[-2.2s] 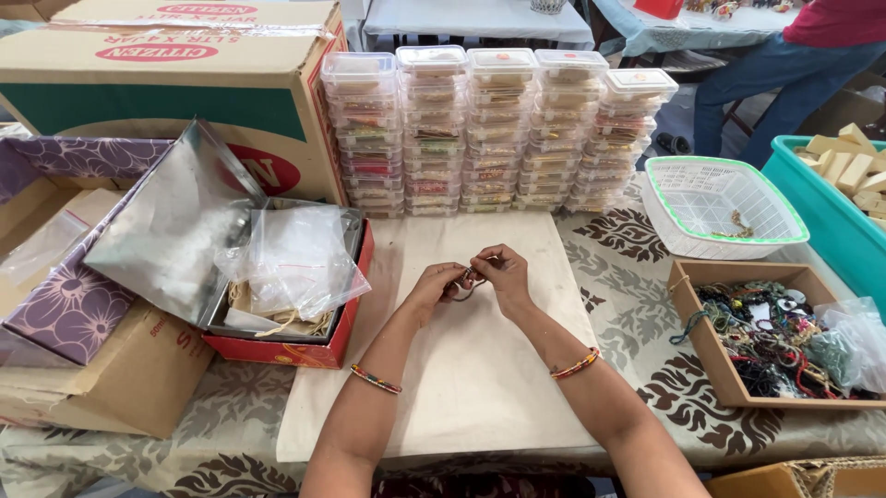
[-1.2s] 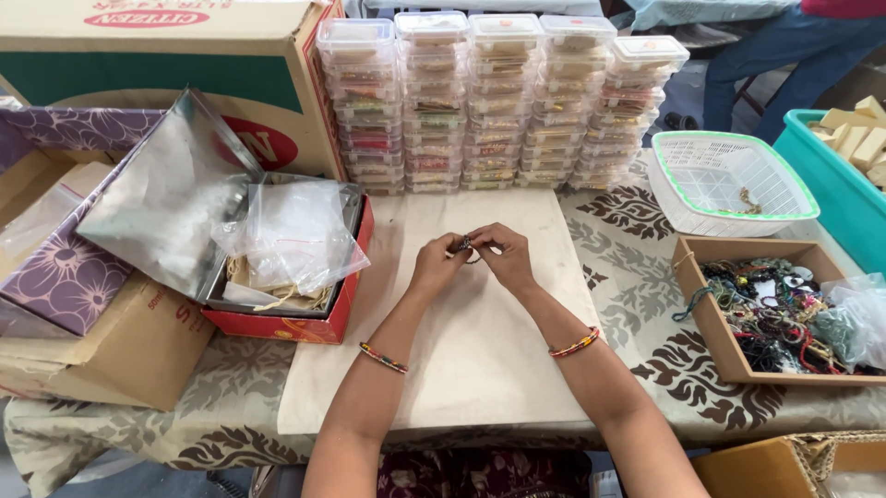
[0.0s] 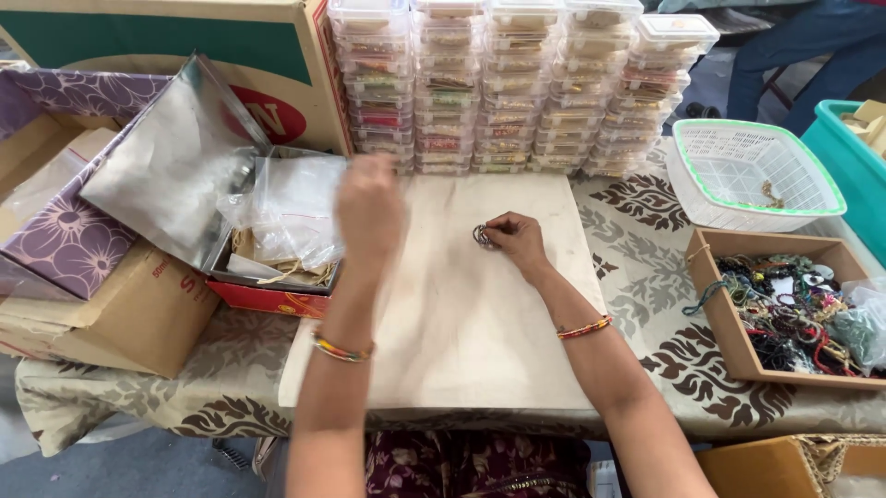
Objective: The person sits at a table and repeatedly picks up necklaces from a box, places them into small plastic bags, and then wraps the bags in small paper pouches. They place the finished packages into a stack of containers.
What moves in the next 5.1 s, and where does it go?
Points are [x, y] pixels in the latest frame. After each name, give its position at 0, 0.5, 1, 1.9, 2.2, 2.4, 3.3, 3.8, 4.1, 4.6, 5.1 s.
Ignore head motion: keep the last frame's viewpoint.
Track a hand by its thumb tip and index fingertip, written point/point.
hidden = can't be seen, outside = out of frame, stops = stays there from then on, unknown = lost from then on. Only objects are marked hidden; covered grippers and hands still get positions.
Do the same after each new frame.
small dark coiled necklace: [483, 237] [482, 237] [483, 231] [475, 246] [477, 243] [483, 243] [469, 237] [467, 226] [482, 218] [474, 228] [477, 234]
small clear zip bag: hidden hidden hidden hidden [465, 229] [467, 230] [471, 234] [472, 223] [496, 200] [496, 197] [502, 226]
bundle of clear zip bags: [291, 210] [311, 195] [306, 210] stops
left hand: [387, 176]/[383, 162] [254, 130]/[250, 126] [458, 227]/[460, 221] [464, 240]/[464, 233] [469, 229]/[469, 221] [466, 227]/[464, 224] [464, 240]/[480, 214] [475, 228]/[484, 205] [467, 202]/[438, 177] [480, 209]/[482, 206] [472, 218]/[481, 211]
right hand: [487, 229]/[487, 226] [485, 232]/[485, 228] [490, 227]/[491, 221] [486, 244]/[482, 240] [485, 243]/[477, 232] [488, 241]/[480, 235] [485, 245]/[479, 234] [480, 238]/[483, 228] [505, 191]/[513, 189] [518, 192]/[534, 167] [535, 212]/[536, 204]

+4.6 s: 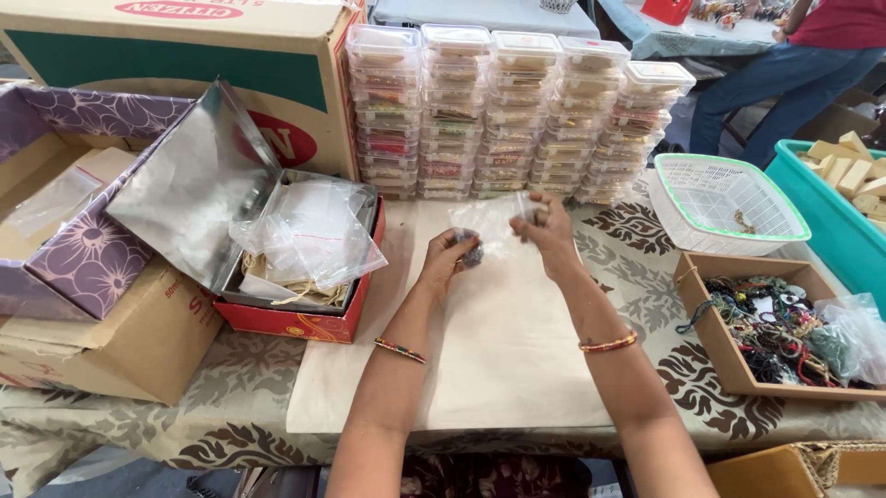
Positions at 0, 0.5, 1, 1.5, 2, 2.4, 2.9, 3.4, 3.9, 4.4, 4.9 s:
small dark coiled necklace: [469, 255] [472, 261] [513, 266] [493, 278] [486, 279] [492, 265] [487, 269] [489, 270] hidden hidden hidden
small clear zip bag: [490, 225] [495, 253] [496, 250] [485, 268] [477, 272] [490, 256] [484, 259] [488, 263] [487, 261] [496, 249] [486, 250]
bundle of clear zip bags: [310, 238] [310, 238] [310, 238] [310, 238] [310, 238] [310, 238] [310, 238] [310, 238] [310, 238] [310, 238] [288, 216]
left hand: [474, 237]/[475, 234] [466, 245]/[474, 238] [483, 261]/[483, 246] [470, 253]/[477, 248] [458, 258]/[467, 254] [477, 249]/[475, 242] [473, 249]/[478, 255] [472, 252]/[478, 251] [483, 260]/[479, 238] [388, 259]/[383, 223] [301, 258]/[321, 250]
right hand: [512, 220]/[526, 197] [527, 239]/[528, 232] [514, 241]/[511, 233] [501, 260]/[497, 250] [482, 283]/[481, 262] [499, 246]/[495, 243] [498, 249]/[491, 250] [498, 257]/[495, 249] [495, 255]/[498, 241] [496, 250]/[493, 243] [490, 252]/[489, 245]

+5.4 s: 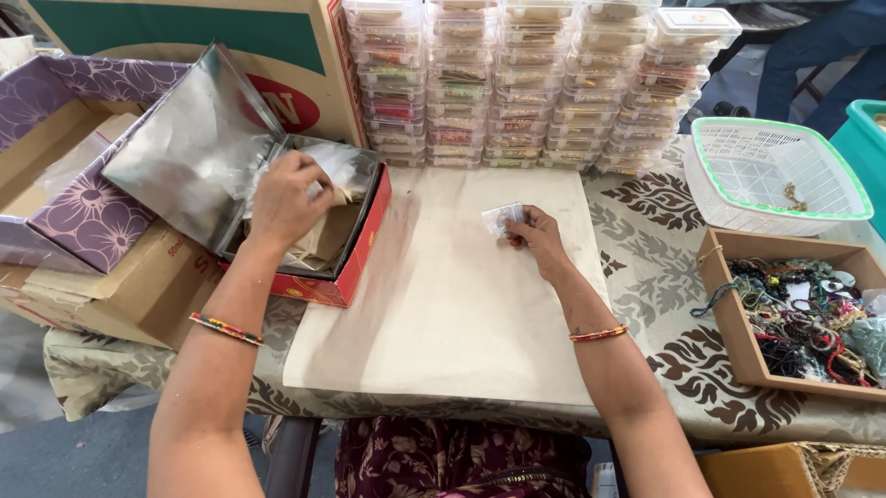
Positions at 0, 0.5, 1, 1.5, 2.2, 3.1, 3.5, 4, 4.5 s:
small clear zip bag: [504, 220] [504, 220] [502, 221] [501, 220] [529, 207] [498, 220] [499, 231] hidden hidden
beige drawstring pouch: hidden hidden hidden [349, 112] [456, 211] [453, 205] [459, 210] [472, 211] [477, 215]
bundle of clear zip bags: [312, 170] [307, 164] [302, 184] [312, 200] stops
left hand: [330, 196]/[328, 191] [334, 192]/[332, 179] [329, 231]/[333, 228] [333, 87]/[335, 79] [471, 239]/[469, 233] [474, 234]/[480, 219] [477, 246]/[490, 208] [480, 242]/[501, 225] [479, 244]/[485, 226]
right hand: [507, 222]/[508, 214] [507, 221]/[508, 214] [507, 222]/[508, 214] [505, 222]/[506, 214] [532, 207]/[536, 201] [501, 223]/[509, 208] [497, 230]/[507, 223] [497, 243]/[506, 237] [503, 242]/[512, 232]

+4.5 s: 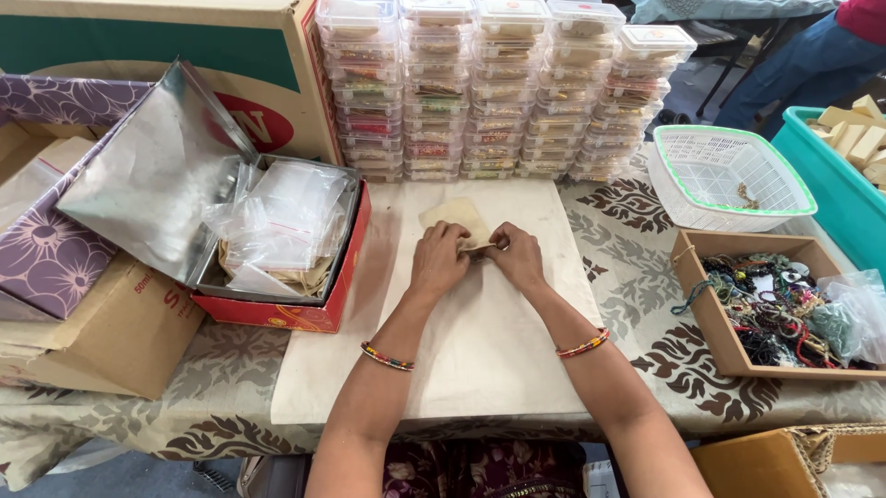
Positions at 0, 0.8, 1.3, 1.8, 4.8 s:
left hand: [463, 255]/[467, 236] [451, 254]/[448, 241] [463, 254]/[456, 248] [434, 237]/[439, 238] [478, 221]/[476, 206]
right hand: [485, 251]/[492, 241] [467, 256]/[476, 226] [472, 256]/[486, 232] [507, 261]/[507, 255] unknown

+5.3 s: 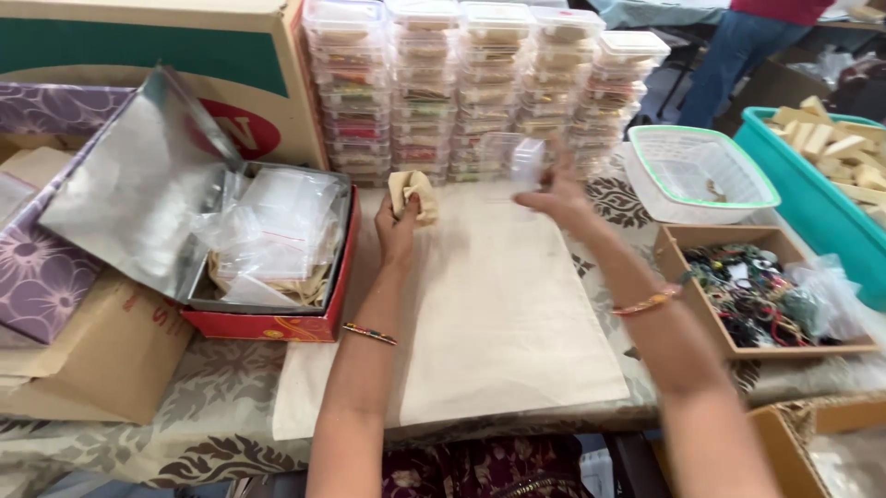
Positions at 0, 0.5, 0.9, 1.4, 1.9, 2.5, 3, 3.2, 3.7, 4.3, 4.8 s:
beige drawstring pouch: [413, 196] [430, 195] [441, 219] [437, 211] [446, 196] [443, 208] [442, 232] [442, 235] [438, 240] [444, 245] [440, 234]
small clear lidded plastic box: [515, 159] [456, 226] [450, 222] [442, 246] stops
left hand: [416, 195]/[411, 182] [432, 200]/[427, 182] [437, 229]/[439, 214] [430, 213]/[412, 179] [413, 196]/[425, 180] [442, 210]/[436, 203] [439, 244]/[426, 244] [437, 232]/[424, 240] [431, 241]/[419, 229] [437, 250]/[428, 233] [433, 261]/[429, 227]
right hand: [517, 200]/[559, 131] [447, 248]/[457, 206] [452, 228]/[452, 206] [455, 214]/[465, 193] [454, 195]/[461, 188] [448, 210]/[446, 205] [447, 235]/[443, 228] [450, 226]/[449, 212] [446, 238]/[462, 231] [450, 256]/[455, 227] [454, 237]/[460, 228]

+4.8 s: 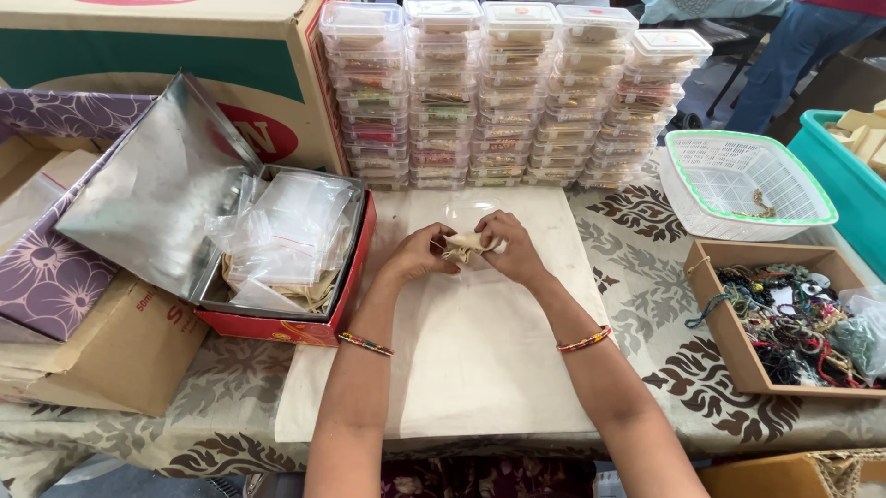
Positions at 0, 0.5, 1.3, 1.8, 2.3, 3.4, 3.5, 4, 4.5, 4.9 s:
small clear lidded plastic box: [468, 259] [473, 253] [468, 249] [468, 243] [465, 247] [463, 244] [463, 247] [473, 241] stops
left hand: [458, 275]/[455, 238] [457, 258]/[456, 247] [461, 261]/[453, 246] [447, 251]/[453, 247] [444, 256]/[446, 245] [456, 252]/[451, 241] [458, 254]/[451, 244] [457, 251]/[443, 215] [465, 254]/[460, 236] [472, 254]/[453, 218]
right hand: [480, 252]/[487, 243] [475, 263]/[482, 256] [479, 269]/[478, 261] [475, 264]/[487, 257] [461, 266]/[450, 252] [469, 253]/[466, 241] [468, 258]/[466, 246] [472, 253]/[506, 192] [488, 262]/[482, 224] [484, 254]/[482, 218]

